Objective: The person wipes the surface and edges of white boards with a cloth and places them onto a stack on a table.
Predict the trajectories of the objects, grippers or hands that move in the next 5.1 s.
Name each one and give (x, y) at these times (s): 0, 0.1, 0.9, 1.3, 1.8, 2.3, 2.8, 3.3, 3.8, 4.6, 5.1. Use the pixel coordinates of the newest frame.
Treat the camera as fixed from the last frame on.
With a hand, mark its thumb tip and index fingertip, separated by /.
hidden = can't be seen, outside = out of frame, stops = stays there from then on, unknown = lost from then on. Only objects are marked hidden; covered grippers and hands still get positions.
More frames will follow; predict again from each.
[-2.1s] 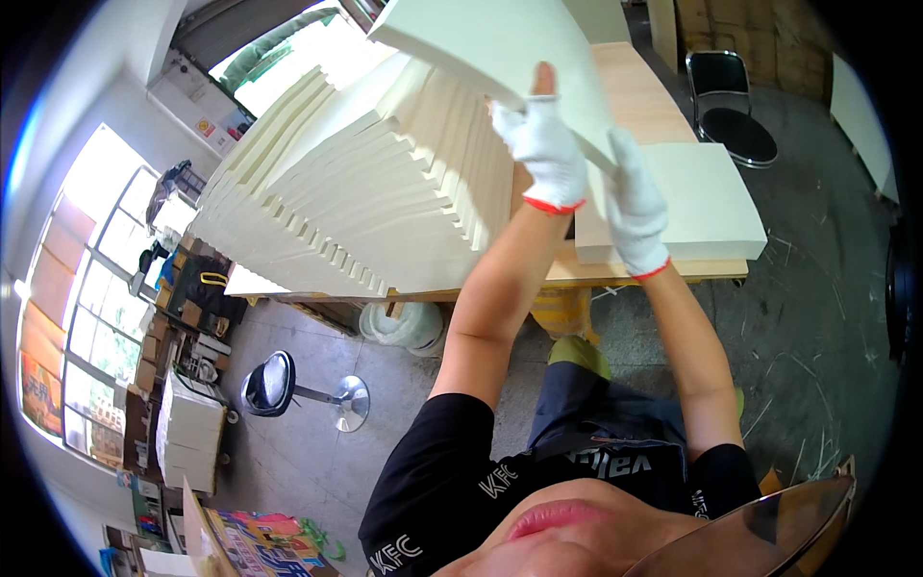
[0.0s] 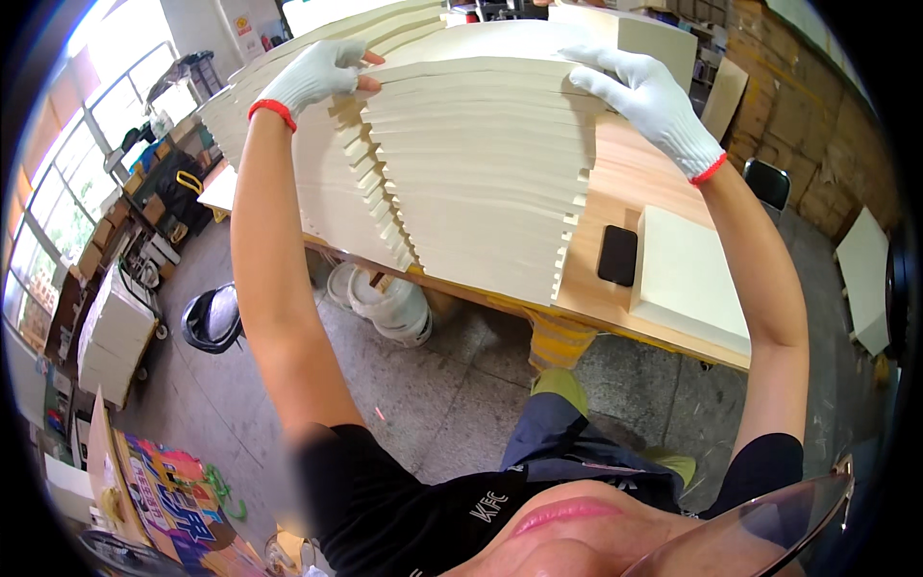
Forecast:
bundle of cream paper sheets: (476, 46) (475, 48) (468, 48) (479, 45) (655, 84) stops
left hand: (376, 89)/(374, 68) (373, 89)/(372, 69) (357, 96)/(355, 80) (360, 105)/(337, 95) (358, 103)/(340, 94) (653, 256)/(683, 252) (738, 305)/(751, 307) (746, 325)/(756, 314) (748, 321)/(762, 310) (747, 327)/(758, 315) (746, 322)/(753, 313)
right hand: (571, 78)/(556, 58) (571, 78)/(555, 58) (568, 80)/(554, 60) (569, 82)/(557, 59) (552, 89)/(544, 59) (746, 310)/(762, 303) (771, 308)/(769, 317) (780, 318)/(769, 324) stops

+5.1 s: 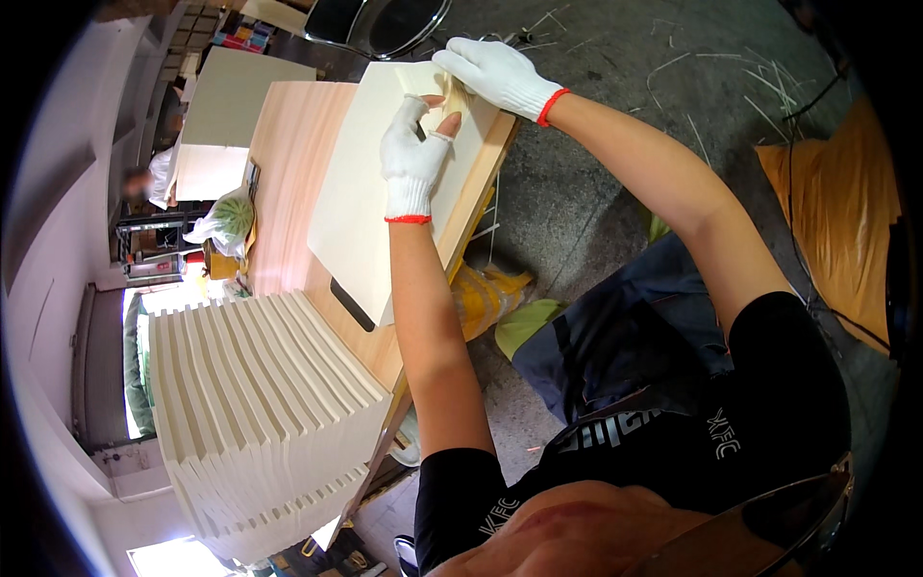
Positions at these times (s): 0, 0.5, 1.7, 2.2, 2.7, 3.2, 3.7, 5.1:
right hand: (442, 61)/(452, 67) (440, 62)/(455, 67) (440, 62)/(455, 68) (440, 62)/(456, 69) (448, 75)/(481, 71) (431, 66)/(446, 70) stops

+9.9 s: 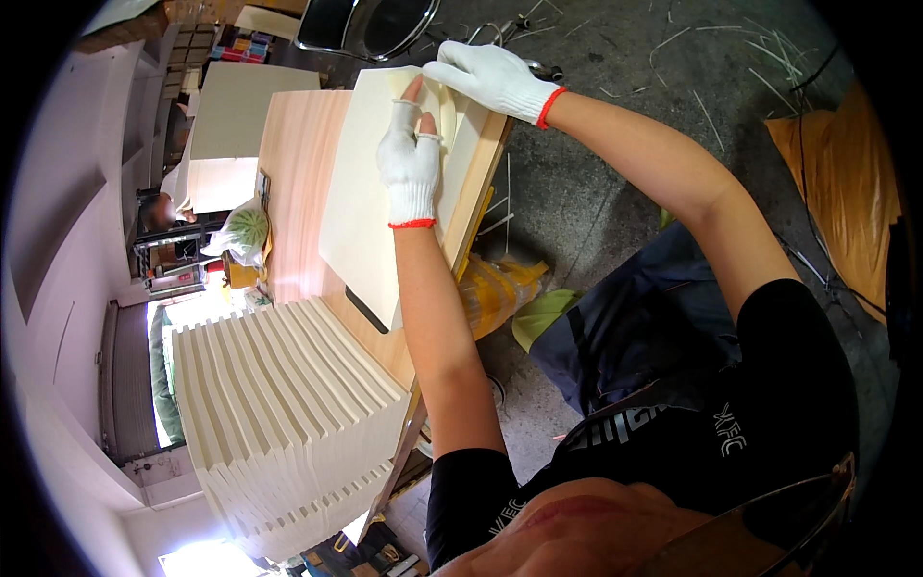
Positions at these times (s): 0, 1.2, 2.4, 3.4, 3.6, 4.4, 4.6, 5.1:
bundle of cream paper sheets: (371, 192) (370, 193) (371, 195) (330, 187) (248, 258) (220, 270) (239, 172) (180, 342)
left hand: (437, 113)/(427, 94) (440, 119)/(431, 99) (439, 121)/(426, 100) (284, 193)/(289, 191) (239, 305)/(233, 298) (202, 356)/(201, 342) (150, 344)/(131, 332) (173, 517)/(158, 510)
right hand: (436, 70)/(446, 73) (435, 72)/(443, 73) (442, 92)/(452, 56) (481, 148)/(439, 113) (430, 251)/(402, 197) (342, 316)/(287, 299) (298, 267)/(242, 247) (106, 427)/(81, 396)

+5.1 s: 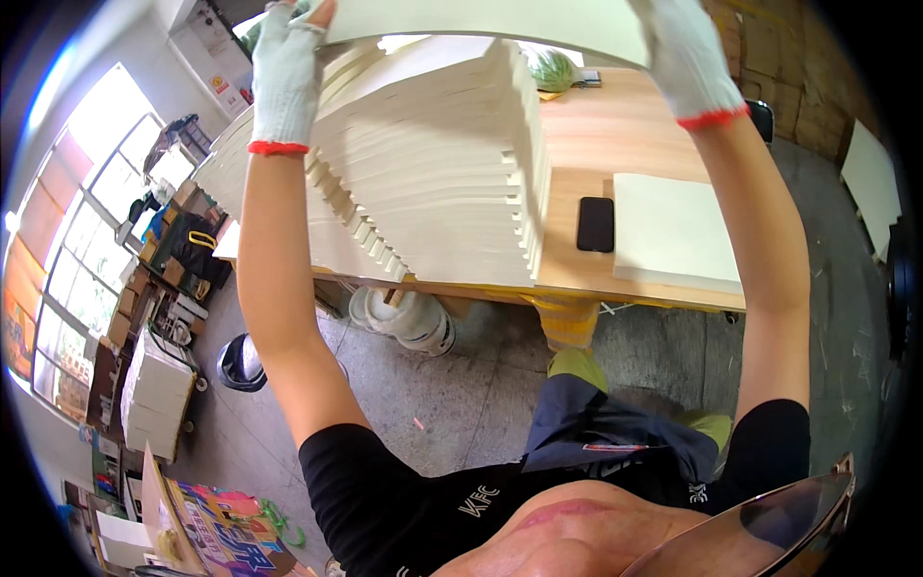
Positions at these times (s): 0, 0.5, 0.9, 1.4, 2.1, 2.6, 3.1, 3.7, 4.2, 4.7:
bundle of cream paper sheets: (483, 20) (398, 60) (390, 62) (388, 63) (387, 61) (508, 27) stops
left hand: (320, 5)/outside (319, 97)/(313, 107) (323, 118)/(318, 102) (316, 118)/(315, 103) (314, 121)/(310, 103) (301, 128)/(303, 109) (587, 182)/(607, 162) (737, 258)/(748, 253) (741, 272)/(751, 255) (743, 264)/(757, 249)
right hand: outside (450, 37)/(476, 19) (450, 62)/(465, 40) (453, 53)/(452, 38) (455, 58)/(466, 52) (448, 86)/(450, 48) (716, 247)/(730, 227) (767, 248)/(763, 258) (775, 256)/(767, 260) (773, 256)/(766, 261)

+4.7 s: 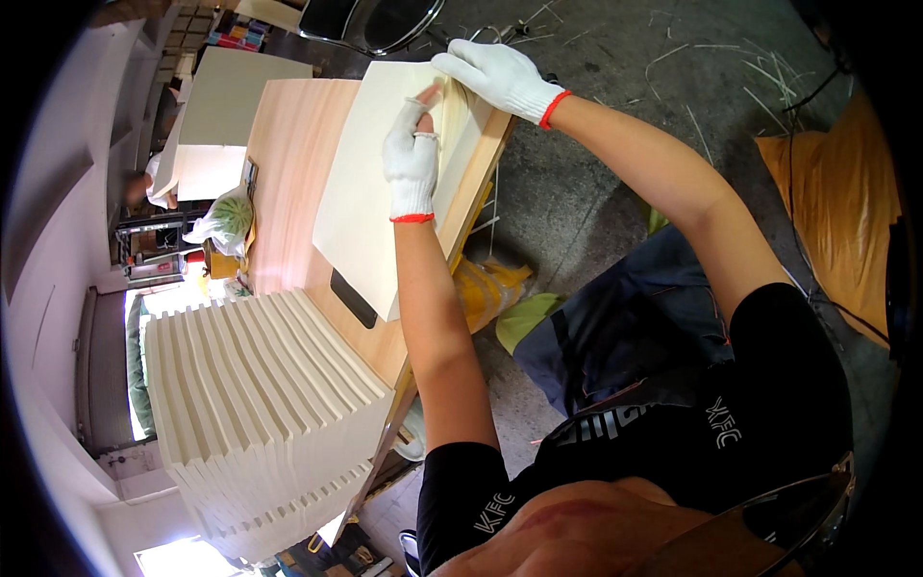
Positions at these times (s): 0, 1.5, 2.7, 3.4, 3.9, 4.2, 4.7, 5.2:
right hand: (442, 66)/(455, 70) (445, 64)/(460, 67) (446, 89)/(463, 65) (446, 62)/(455, 68) stops

